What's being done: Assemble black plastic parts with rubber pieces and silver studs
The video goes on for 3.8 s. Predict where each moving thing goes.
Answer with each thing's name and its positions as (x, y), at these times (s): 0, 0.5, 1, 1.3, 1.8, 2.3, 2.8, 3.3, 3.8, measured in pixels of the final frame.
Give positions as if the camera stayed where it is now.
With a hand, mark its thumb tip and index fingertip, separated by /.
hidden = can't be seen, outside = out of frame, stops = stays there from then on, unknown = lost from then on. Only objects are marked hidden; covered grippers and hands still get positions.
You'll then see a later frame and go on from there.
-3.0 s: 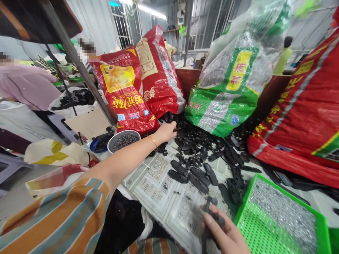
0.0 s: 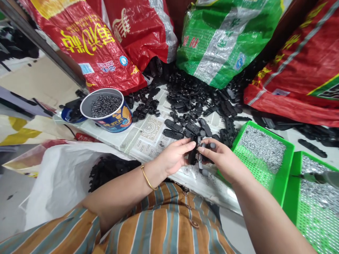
black plastic assembly with rubber pieces: (201, 151) (200, 151) (200, 151) (199, 150) (197, 152) (199, 149) (197, 147) (198, 148) (197, 142)
left hand: (196, 144)/(200, 142) (196, 143)/(200, 141) (197, 143)/(199, 141) (197, 142)/(199, 141) (200, 147)/(202, 141) (201, 158)/(204, 143) (197, 150)/(197, 137) (198, 151)/(192, 131) (197, 148)/(189, 126)
right hand: (197, 147)/(200, 145) (196, 147)/(200, 145) (197, 146)/(200, 147) (197, 145)/(199, 147) (196, 146)/(200, 148) (199, 147)/(204, 146) (194, 156)/(198, 156) (195, 158)/(201, 155) (206, 154)/(206, 148)

